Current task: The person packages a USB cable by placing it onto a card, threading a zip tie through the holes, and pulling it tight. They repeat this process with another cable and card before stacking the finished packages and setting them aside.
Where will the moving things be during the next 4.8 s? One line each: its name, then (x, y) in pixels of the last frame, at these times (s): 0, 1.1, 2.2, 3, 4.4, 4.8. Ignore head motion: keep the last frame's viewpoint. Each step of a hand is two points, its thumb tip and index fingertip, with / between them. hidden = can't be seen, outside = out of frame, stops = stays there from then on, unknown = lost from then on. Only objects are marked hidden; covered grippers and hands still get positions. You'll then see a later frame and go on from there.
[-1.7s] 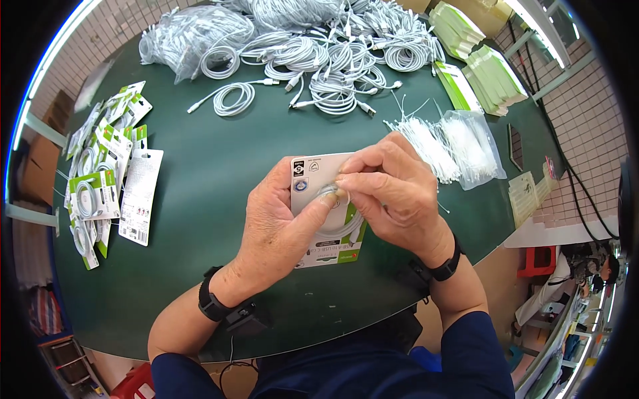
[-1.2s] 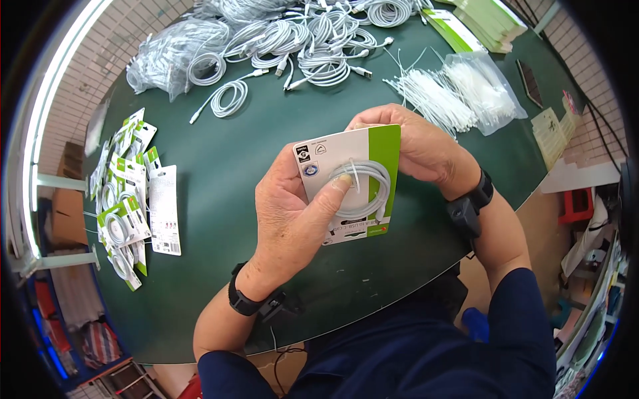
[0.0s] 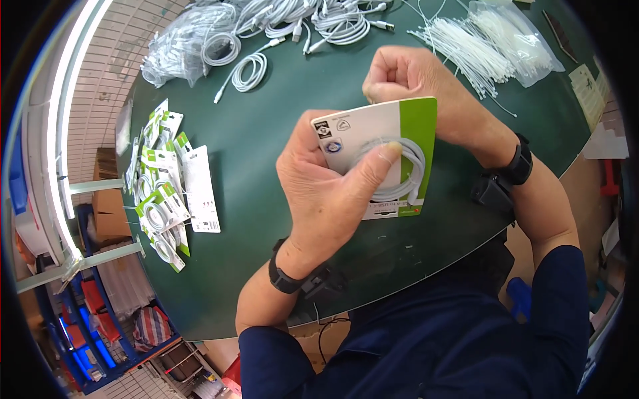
green and white card with coiled cable: (377, 158) (353, 120) (366, 141) (170, 224) stops
left hand: (389, 151)/(358, 124) (345, 112)/(305, 78) (348, 129)/(327, 107) (147, 199)/(143, 201) (354, 163)/(355, 149) (351, 154)/(352, 145)
right hand: (368, 95)/(378, 100) (371, 99)/(367, 72) (379, 90)/(372, 60) (377, 99)/(373, 95) outside outside

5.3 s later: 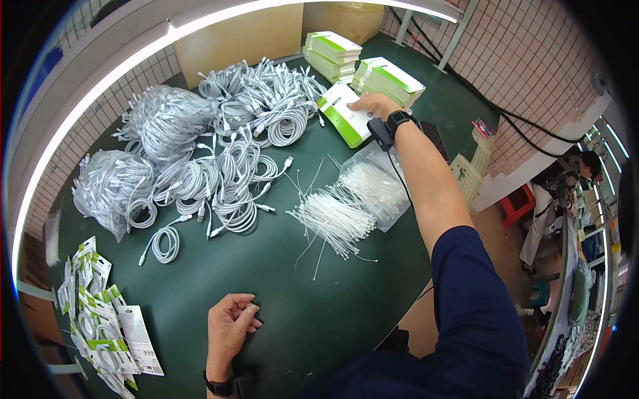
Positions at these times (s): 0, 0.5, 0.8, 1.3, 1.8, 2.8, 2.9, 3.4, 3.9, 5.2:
thin stack of green and white cards: (346, 114) (351, 84) (258, 230) (243, 301) (237, 314) (244, 293) (246, 290) (239, 298) stops
thick stack of green and white cards: (391, 78) (391, 78) (391, 78) (391, 78) (378, 78) (366, 83) (340, 128) (286, 236) (176, 335) (216, 342)
left hand: (252, 307)/(251, 299) (251, 292)/(245, 274) (250, 254)/(239, 226) (241, 315)/(234, 291) (234, 329)/(226, 305) (233, 305)/(218, 276) (232, 294)/(218, 264) (247, 289)/(215, 251) (213, 335)/(190, 311) (231, 368)/(199, 362)
right hand: (344, 105)/(349, 107) (350, 79)/(351, 80) (267, 208)/(264, 203) (376, 82)/(394, 60) (370, 92)/(385, 70) (369, 103)/(372, 64) (353, 164)/(344, 98) (314, 278)/(286, 201) (214, 324)/(154, 322) (237, 309)/(217, 292)

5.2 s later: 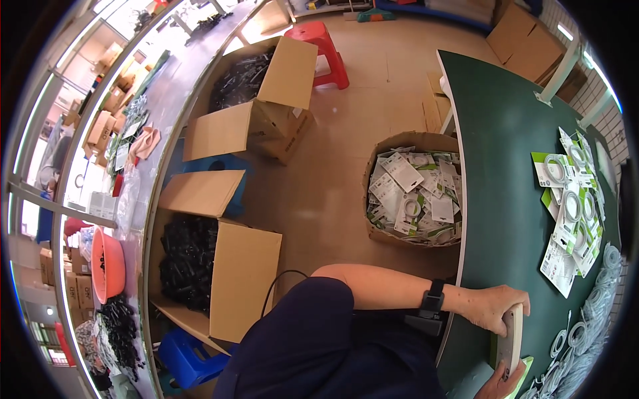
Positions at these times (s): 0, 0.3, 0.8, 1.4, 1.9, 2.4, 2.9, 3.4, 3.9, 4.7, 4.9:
thick stack of green and white cards: (510, 339) (507, 340) (525, 346) (560, 347) (534, 353) (527, 378) (524, 393) (501, 381) (503, 383) (510, 380) (512, 378)
left hand: (495, 338)/(517, 315) (490, 332)/(504, 315) (512, 339)/(526, 324) (531, 349)/(536, 333) (524, 341)/(526, 326) (538, 355)/(533, 349) (543, 370)/(548, 361) (519, 356)/(528, 342) (498, 361)/(536, 360) (498, 354)/(522, 368) (501, 352)/(524, 366)
right hand: (501, 361)/(518, 358) (502, 362)/(514, 359) (523, 356)/(537, 344) (558, 371)/(565, 364) (530, 388)/(539, 378) outside outside outside outside (481, 392)/(502, 396) (483, 390)/(503, 395)

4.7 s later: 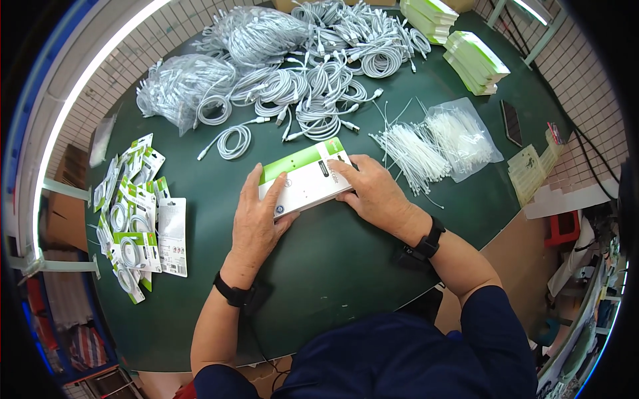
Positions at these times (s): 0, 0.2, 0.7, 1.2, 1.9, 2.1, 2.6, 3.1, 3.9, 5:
bunch of coiled white cables: (384, 56) (384, 56) (384, 56) (384, 56) (384, 56) (384, 56) (384, 56) (390, 68) (285, 75) (287, 102)
left hand: (291, 217)/(283, 175) (287, 216)/(281, 174) (279, 205)/(247, 160) (390, 188)/(403, 164) (308, 164)/(312, 140) (333, 181)/(335, 163) (373, 209)/(374, 188) (402, 277)/(411, 258) (400, 263)/(408, 251) (407, 274)/(414, 262)
right hand: (343, 197)/(332, 163) (339, 197)/(330, 163) (320, 200)/(310, 151) (402, 224)/(410, 221) (430, 224)/(431, 233) (441, 241)/(443, 243) (459, 92)/(458, 82) (383, 24)/(392, 25) (288, 34)/(294, 40) (357, 21)/(361, 19)

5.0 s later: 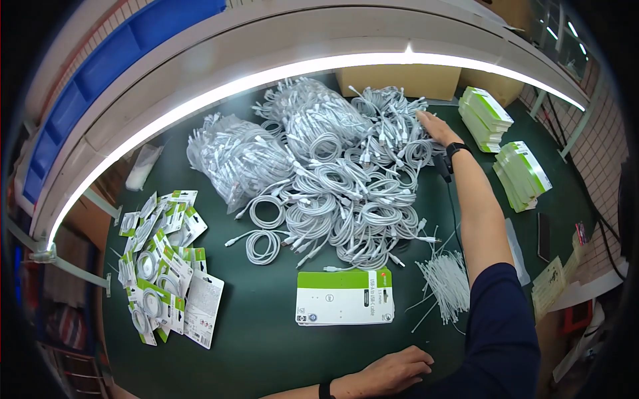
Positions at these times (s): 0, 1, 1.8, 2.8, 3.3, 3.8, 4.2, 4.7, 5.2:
bunch of coiled white cables: (411, 146) (358, 170) (293, 177) (278, 190) (278, 190) (278, 190) (278, 190) hidden hidden
small bunch of coiled white cables: hidden hidden (419, 174) (408, 159) (397, 155) (402, 146) (368, 130) (276, 212) (274, 204)
left hand: (418, 379)/(428, 369) (422, 368)/(429, 360) (424, 366)/(431, 360) (418, 369)/(425, 364) (390, 359)/(404, 345) (330, 322)/(343, 271) (343, 320)/(343, 267) (350, 317)/(347, 262) (351, 320)/(348, 270)
right hand: (415, 116)/(417, 111) (354, 143)/(363, 140) (299, 182)/(308, 153) (408, 164)/(419, 144) (403, 157)/(410, 155) (418, 143)/(425, 145) (387, 130)/(395, 116) (297, 202)/(274, 176) (350, 176)/(347, 161)

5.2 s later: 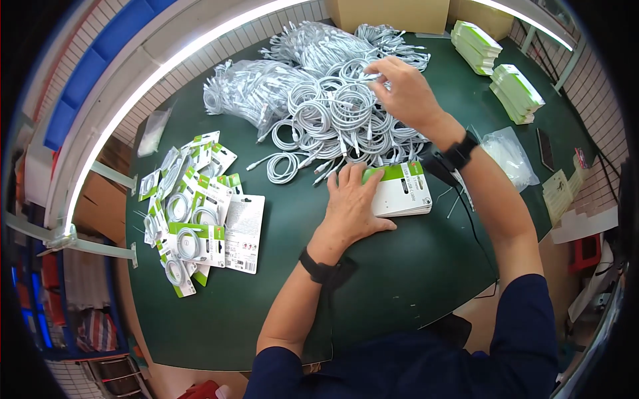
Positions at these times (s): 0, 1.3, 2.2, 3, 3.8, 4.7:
coiled white USB cable: hidden (340, 105) (382, 209) (374, 239) (395, 188) (393, 194)
left hand: (389, 221)/(381, 169) (324, 101)/(323, 102) (351, 185)/(376, 180) (377, 237)/(370, 212) (427, 231)/(428, 182) (403, 226)/(409, 219)
right hand: (373, 84)/(369, 72) (402, 234)/(389, 225) (404, 192)/(385, 206) (390, 238)/(390, 254) (420, 184)/(408, 207) (418, 213)/(411, 184)

